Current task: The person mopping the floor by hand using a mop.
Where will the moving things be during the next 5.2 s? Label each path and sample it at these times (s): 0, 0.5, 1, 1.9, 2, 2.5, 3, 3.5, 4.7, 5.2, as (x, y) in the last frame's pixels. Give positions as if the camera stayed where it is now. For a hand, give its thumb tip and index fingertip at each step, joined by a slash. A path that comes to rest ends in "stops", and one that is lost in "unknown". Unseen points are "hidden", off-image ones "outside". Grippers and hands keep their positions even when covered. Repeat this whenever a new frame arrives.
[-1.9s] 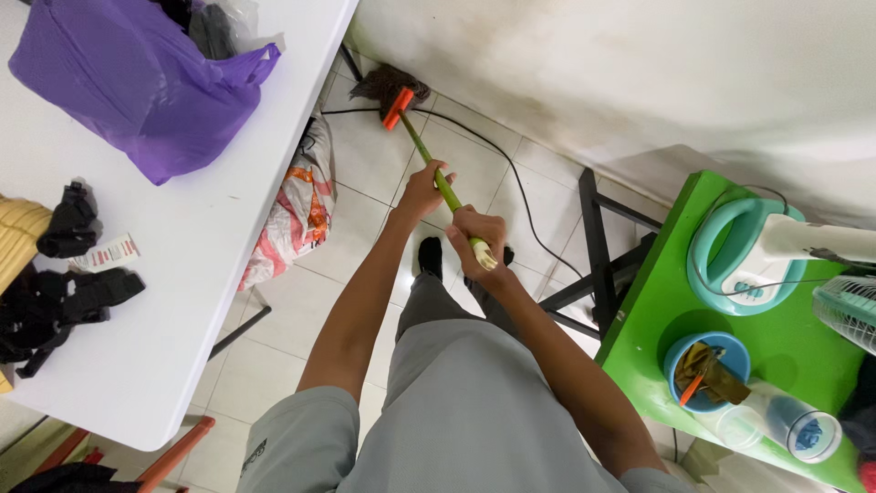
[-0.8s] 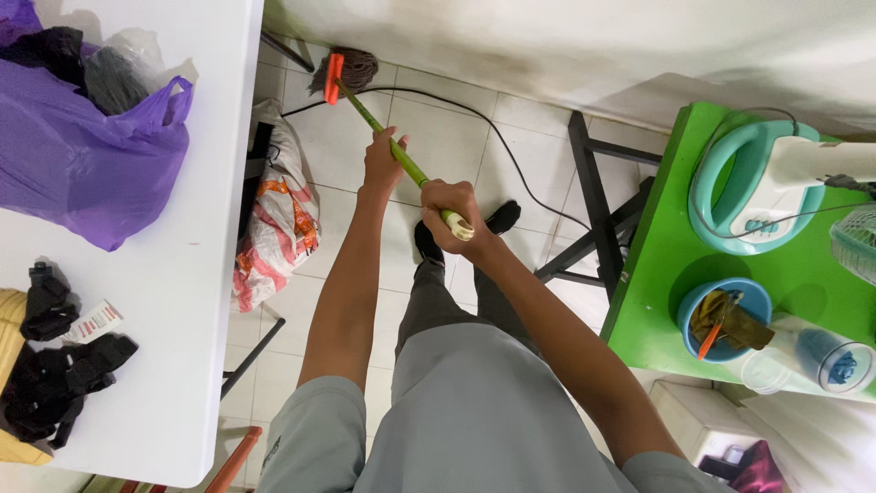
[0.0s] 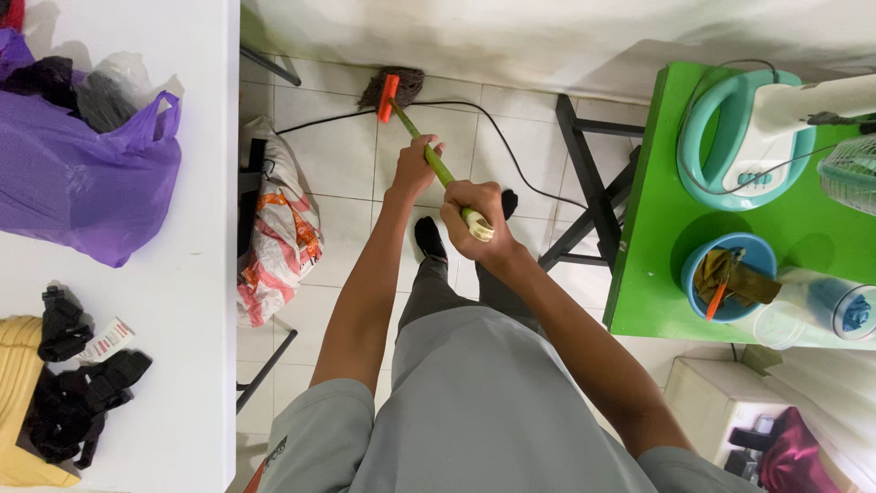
string mop with green handle: (418, 138) (430, 139) (392, 112) (402, 124) (411, 127) (442, 134) (449, 117) (430, 97) (369, 123) (416, 129)
left hand: (442, 145)/(434, 138) (447, 159)/(446, 145) (414, 128)/(407, 118) (421, 135)/(404, 121) (431, 136)/(413, 123) (459, 141)/(450, 136) (463, 130)/(453, 130) (442, 109)/(435, 110) (393, 136)/(378, 126) (432, 142)/(422, 130)
right hand: (451, 206)/(458, 217) (484, 215)/(493, 221) (455, 171)/(468, 177) (437, 185)/(452, 189) (446, 191)/(461, 195) (480, 200)/(499, 204) (500, 176)/(516, 177) (485, 144)/(504, 142) (437, 179)/(448, 174) (463, 195)/(481, 191)

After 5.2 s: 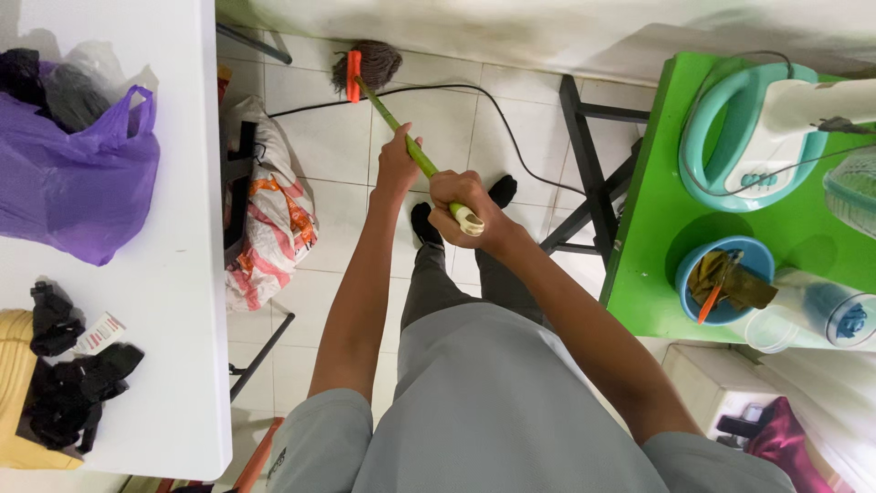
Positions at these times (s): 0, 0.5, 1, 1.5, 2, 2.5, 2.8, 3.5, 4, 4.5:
string mop with green handle: (398, 131) (453, 146) (496, 153) (525, 162) (524, 181) (480, 200) (477, 187) (502, 196) (527, 214) (522, 207)
left hand: (420, 139)/(409, 125) (464, 154)/(456, 137) (498, 160)/(496, 142) (515, 181)/(510, 136) (470, 183)/(473, 166) (478, 276)/(470, 255) (472, 239)/(447, 258) (516, 263)/(469, 286) (536, 314)/(489, 323) (552, 263)/(506, 281)
right hand: (442, 210)/(460, 208) (491, 231)/(509, 236) (527, 235)/(539, 244) (551, 215)/(545, 231) (509, 209)/(520, 228) (424, 200)/(454, 218) (428, 214)/(443, 205) (490, 177)/(488, 167) (511, 193)/(509, 180) (495, 185)/(501, 181)

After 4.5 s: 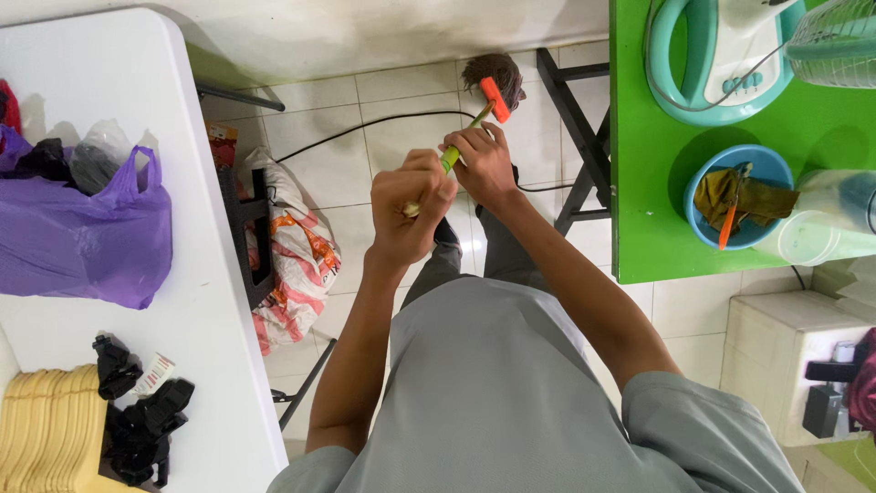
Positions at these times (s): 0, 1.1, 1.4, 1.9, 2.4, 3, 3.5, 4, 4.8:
string mop with green handle: (453, 153) (450, 124) (418, 131) (374, 131) (360, 132) (412, 119) (465, 110) (422, 119) (337, 148)
left hand: (454, 180)/(424, 211) (429, 139)/(418, 178) (401, 143)/(392, 185) (381, 158)/(367, 198) (360, 160)/(345, 200) (405, 132)/(387, 172) (458, 115)/(433, 152) (416, 137)/(395, 175) (366, 162)/(345, 210)
right hand: (445, 151)/(449, 145) (442, 120)/(453, 128) (411, 128)/(424, 136) (367, 131)/(380, 136) (357, 133)/(367, 142) (409, 116)/(418, 125) (462, 107)/(468, 115) (416, 115)/(426, 122) (332, 143)/(343, 150)

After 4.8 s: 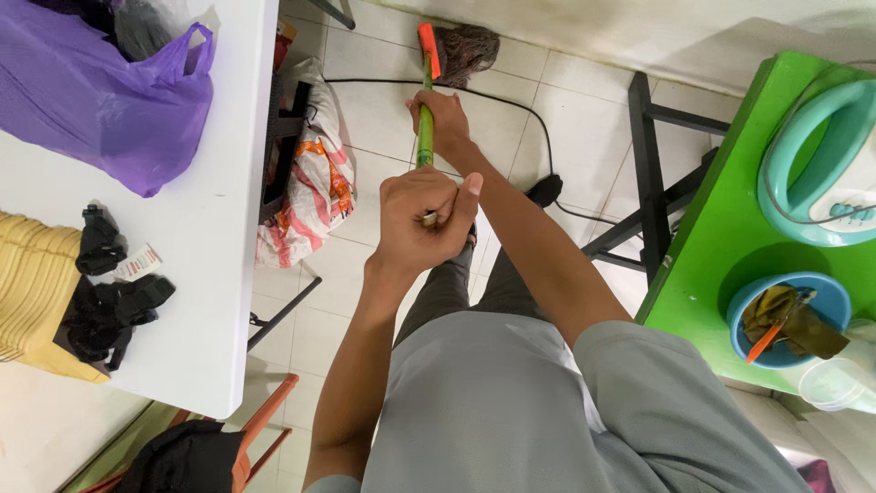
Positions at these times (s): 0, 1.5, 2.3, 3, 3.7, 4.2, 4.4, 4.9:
string mop with green handle: (426, 123) (582, 157) (530, 158) (473, 145) (525, 158) (586, 178) (593, 186) (571, 198)
left hand: (477, 176)/(432, 220) (612, 210)/(558, 226) (566, 213)/(516, 243) (528, 227)/(480, 257) (573, 248)/(519, 271) (616, 258)/(560, 266) (634, 273)/(577, 278) (615, 283)/(555, 289)
right hand: (409, 104)/(417, 116) (562, 136)/(564, 143) (509, 132)/(514, 141) (451, 116)/(459, 127) (506, 124)/(507, 138) (564, 152)/(565, 160) (570, 156)/(571, 167) (546, 174)/(548, 182)

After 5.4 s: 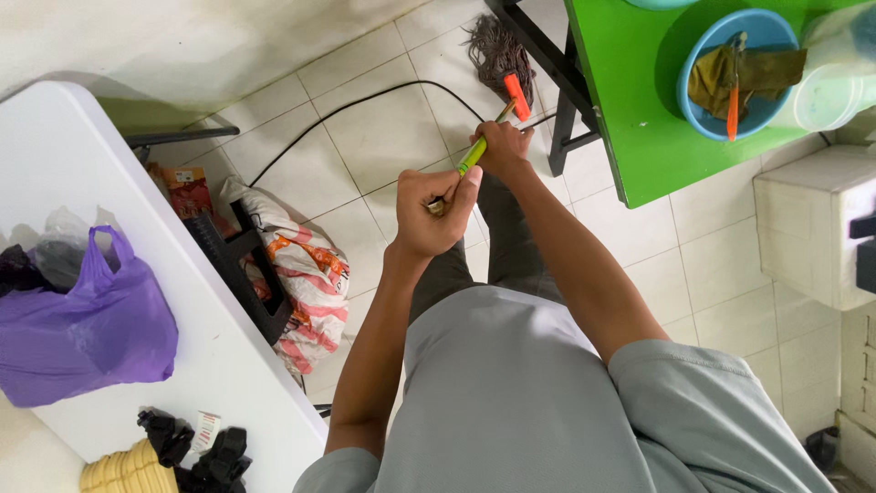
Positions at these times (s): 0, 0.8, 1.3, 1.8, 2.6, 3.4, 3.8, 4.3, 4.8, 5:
string mop with green handle: (479, 147) (436, 136) (431, 117) (468, 107) (486, 124) (471, 110) (492, 102) (486, 119) (483, 128) (463, 120)
left hand: (476, 173)/(437, 207) (454, 174)/(415, 219) (436, 152)/(403, 196) (464, 134)/(431, 177) (508, 129)/(470, 173) (537, 150)/(490, 193) (510, 129)/(470, 166) (469, 130)/(443, 172) (494, 136)/(455, 178) (478, 136)/(445, 181)
right hand: (472, 141)/(479, 141) (420, 126)/(427, 131) (418, 100)/(425, 113) (458, 100)/(462, 103) (467, 119)/(474, 128) (445, 100)/(449, 110) (478, 97)/(484, 101) (480, 117)/(487, 119) (468, 126)/(478, 126) (448, 115)/(457, 118)

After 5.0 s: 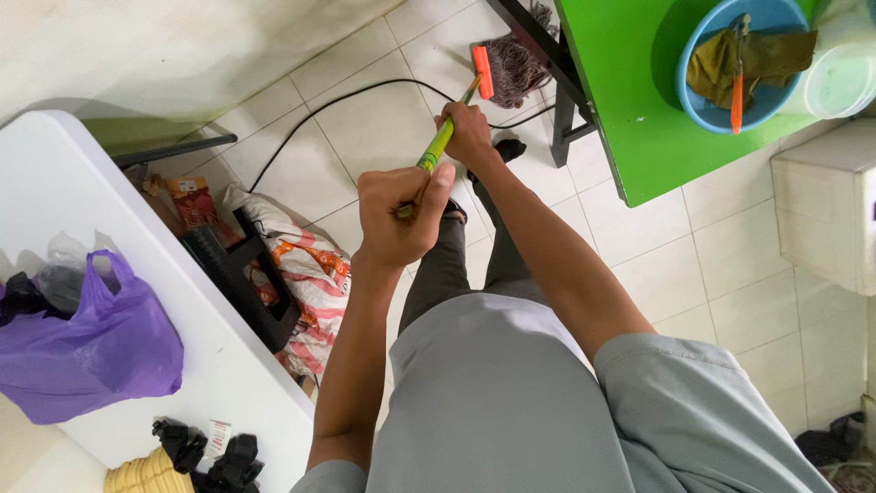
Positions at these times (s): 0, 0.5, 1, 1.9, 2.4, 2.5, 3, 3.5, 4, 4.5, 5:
string mop with green handle: (445, 131) (379, 135) (392, 130) (458, 124) (416, 131) (412, 132) (414, 137) (476, 138) (484, 139) (447, 143) (397, 157)
left hand: (445, 164)/(414, 212) (408, 193)/(382, 245) (380, 170)/(357, 219) (430, 144)/(400, 191) (451, 184)/(416, 230) (465, 197)/(424, 241) (438, 189)/(402, 233) (484, 182)/(444, 218) (477, 164)/(440, 205) (475, 184)/(433, 230) (430, 209)/(397, 259)
right hand: (436, 119)/(446, 122) (369, 125)/(379, 125) (391, 118)/(399, 119) (458, 118)/(463, 118) (405, 114)/(412, 116) (400, 117)/(407, 118) (407, 126)/(415, 130) (473, 129)/(478, 127) (484, 135)/(488, 131) (439, 129)/(447, 134) (389, 146)/(402, 144)

